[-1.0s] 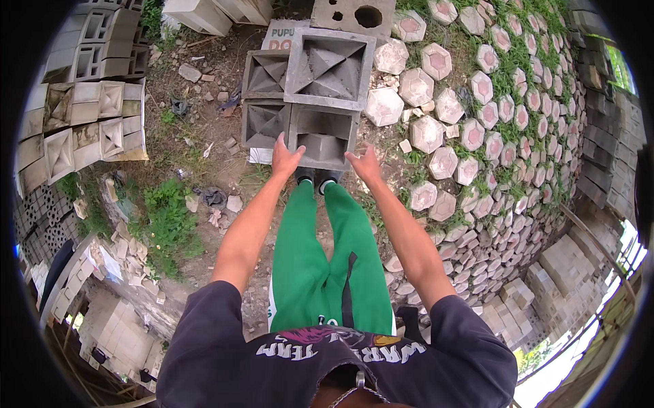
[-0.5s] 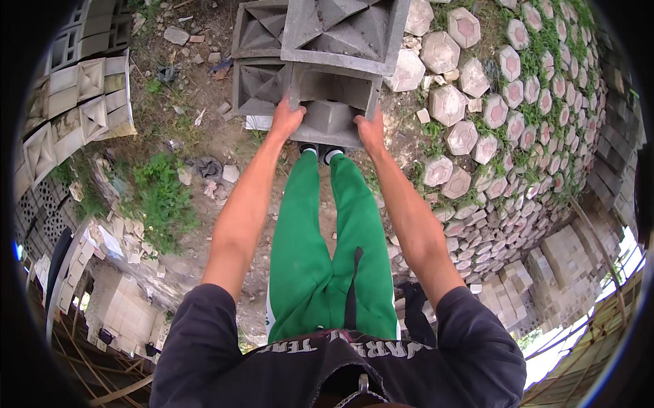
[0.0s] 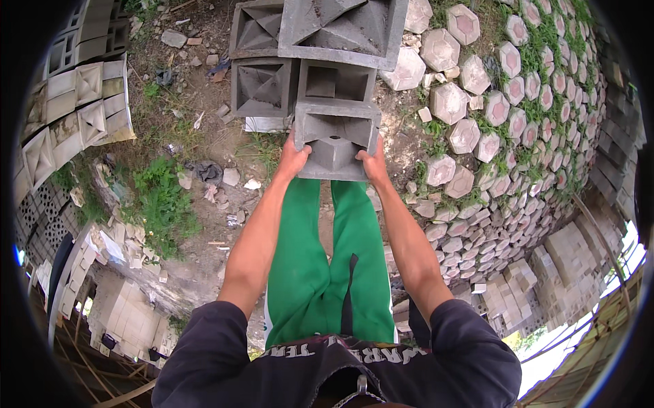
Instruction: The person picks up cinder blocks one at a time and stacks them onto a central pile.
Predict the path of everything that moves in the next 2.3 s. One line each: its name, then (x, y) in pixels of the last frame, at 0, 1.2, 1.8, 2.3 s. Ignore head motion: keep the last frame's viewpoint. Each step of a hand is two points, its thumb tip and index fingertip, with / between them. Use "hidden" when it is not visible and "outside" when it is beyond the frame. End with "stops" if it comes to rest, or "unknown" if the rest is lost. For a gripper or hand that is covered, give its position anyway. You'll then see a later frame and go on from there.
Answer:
gray square cinder block with open cavities: (335, 141) (327, 259) (215, 321) (224, 348)
left hand: (312, 149)/(303, 125) (230, 260)/(266, 219) (199, 338)/(197, 314) (243, 368)/(238, 349)
right hand: (360, 156)/(371, 130) (417, 230)/(365, 206) (184, 313)/(193, 291) (184, 344)/(197, 330)

